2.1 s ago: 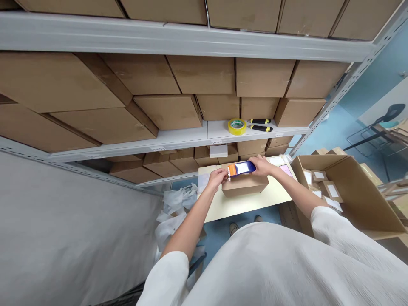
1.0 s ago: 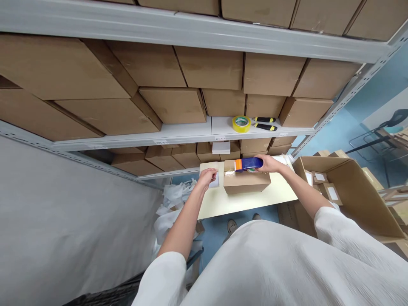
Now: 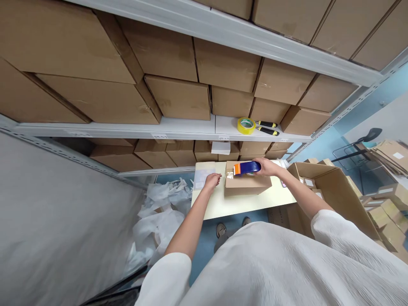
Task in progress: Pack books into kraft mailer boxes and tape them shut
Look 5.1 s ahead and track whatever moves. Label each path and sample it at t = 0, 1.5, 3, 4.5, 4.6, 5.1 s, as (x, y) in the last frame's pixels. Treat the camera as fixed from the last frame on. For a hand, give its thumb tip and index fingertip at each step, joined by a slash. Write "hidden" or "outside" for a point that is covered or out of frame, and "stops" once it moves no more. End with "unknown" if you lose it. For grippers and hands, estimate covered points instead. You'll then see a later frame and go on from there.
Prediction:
blue and orange tape dispenser: (247, 168) (261, 177) (272, 179) (264, 192) (265, 190) (273, 189)
left hand: (150, 175)/(147, 178) (162, 187)/(159, 164) (158, 187)/(155, 163) (161, 188)/(157, 164) (162, 187)/(157, 165) (171, 173)/(158, 160)
right hand: (179, 175)/(176, 167) (191, 176)/(186, 166) (207, 177)/(204, 171) (198, 191)/(195, 188) (198, 185)/(196, 183) (175, 171)/(184, 160)

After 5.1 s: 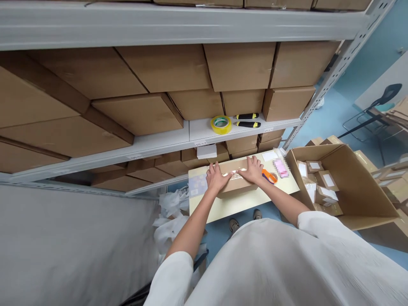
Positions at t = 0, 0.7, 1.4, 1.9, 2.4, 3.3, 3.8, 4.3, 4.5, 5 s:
small kraft cardboard box: (235, 178) (235, 169) (234, 172) (233, 174) (231, 168) (232, 172) (231, 172) (229, 170) stops
left hand: (158, 173)/(144, 162) (141, 172)/(139, 166) (146, 181)/(139, 173) (140, 170)/(131, 167) (136, 175)/(131, 174) (144, 188)/(142, 177) (148, 200)/(144, 178) (147, 196)/(142, 177) (120, 181)/(121, 176) unknown
right hand: (163, 171)/(171, 157) (175, 165)/(176, 157) (175, 172)/(175, 168) (172, 166)/(177, 160) (179, 168)/(176, 170) (176, 179)/(172, 168) (175, 187)/(166, 164) (171, 183)/(166, 166) (173, 184)/(167, 165) (177, 185)/(168, 163)

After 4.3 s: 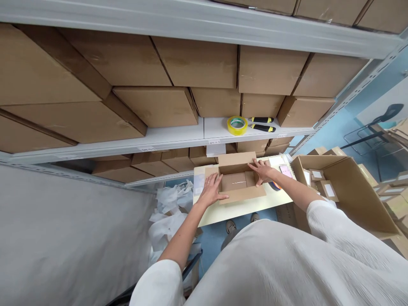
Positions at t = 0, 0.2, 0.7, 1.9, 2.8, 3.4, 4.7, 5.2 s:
pale lavender and cream book: (199, 181) (199, 181) hidden hidden (235, 179) (237, 184) hidden hidden
left hand: (155, 197)/(150, 177) (129, 179)/(129, 174) unknown
right hand: (178, 186)/(174, 168) (181, 187)/(174, 168) (184, 188)/(176, 166) (184, 188)/(175, 165) (181, 187)/(175, 163) (181, 179)/(177, 161) (183, 171)/(179, 167) (180, 173)/(178, 167)

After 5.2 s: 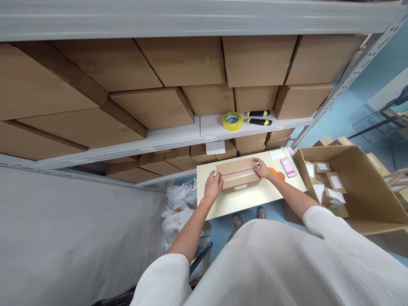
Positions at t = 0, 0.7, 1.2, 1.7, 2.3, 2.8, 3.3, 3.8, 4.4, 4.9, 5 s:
blue and orange tape dispenser: (276, 175) (275, 178) (274, 171) (253, 160) (241, 165) (243, 167) (241, 169) (240, 170) (242, 164) stops
left hand: (148, 180)/(149, 176) (150, 180)/(152, 178) (149, 180)/(152, 178) (150, 179)/(154, 177) (150, 180)/(154, 176) (157, 169)/(156, 167) (156, 173)/(148, 168) (149, 173)/(139, 170) (133, 177)/(123, 176) (137, 178)/(128, 178) (138, 178)/(129, 178)
right hand: (180, 168)/(178, 162) (199, 181)/(201, 181) (200, 170)/(199, 168) (181, 163)/(182, 162) (175, 174)/(175, 166) (176, 175)/(175, 166) (175, 174)/(173, 168) (174, 174)/(172, 169) (178, 170)/(175, 164) stops

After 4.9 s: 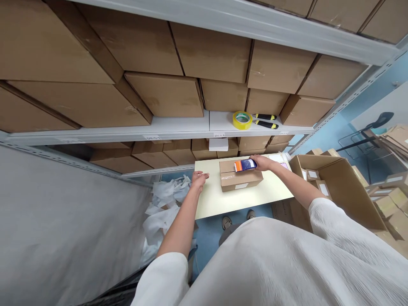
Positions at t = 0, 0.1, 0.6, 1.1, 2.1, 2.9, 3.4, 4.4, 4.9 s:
small kraft cardboard box: (241, 176) (241, 176) (241, 176) (241, 176) (242, 178) (241, 176) (240, 175) (240, 180) (238, 184)
blue and orange tape dispenser: (245, 165) (245, 164) (243, 163) (243, 164) (268, 168) (272, 168) (264, 167) (266, 179) (267, 184)
left hand: (138, 174)/(128, 174) (138, 175)/(129, 174) (146, 177)/(140, 176) (144, 178)/(142, 174) (159, 184)/(154, 166) unknown
right hand: (179, 171)/(175, 164) (179, 171)/(175, 164) (177, 171)/(175, 164) (179, 170)/(175, 165) (202, 168)/(196, 165) (204, 170)/(201, 166) (193, 172)/(192, 166) unknown

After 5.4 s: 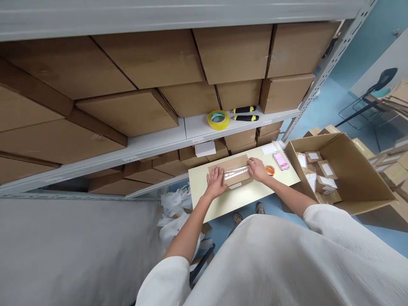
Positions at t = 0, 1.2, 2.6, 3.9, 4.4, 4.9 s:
small kraft cardboard box: (231, 173) (229, 188) (219, 152) stops
white shipping label: (268, 149) (268, 149) (268, 149) (259, 116) stops
left hand: (153, 186)/(150, 170) (161, 185)/(159, 173) (195, 157)/(195, 153) (195, 147)/(195, 144) stops
right hand: (174, 170)/(171, 163) (173, 174)/(171, 171) (200, 151)/(200, 151) (199, 145)/(197, 144) stops

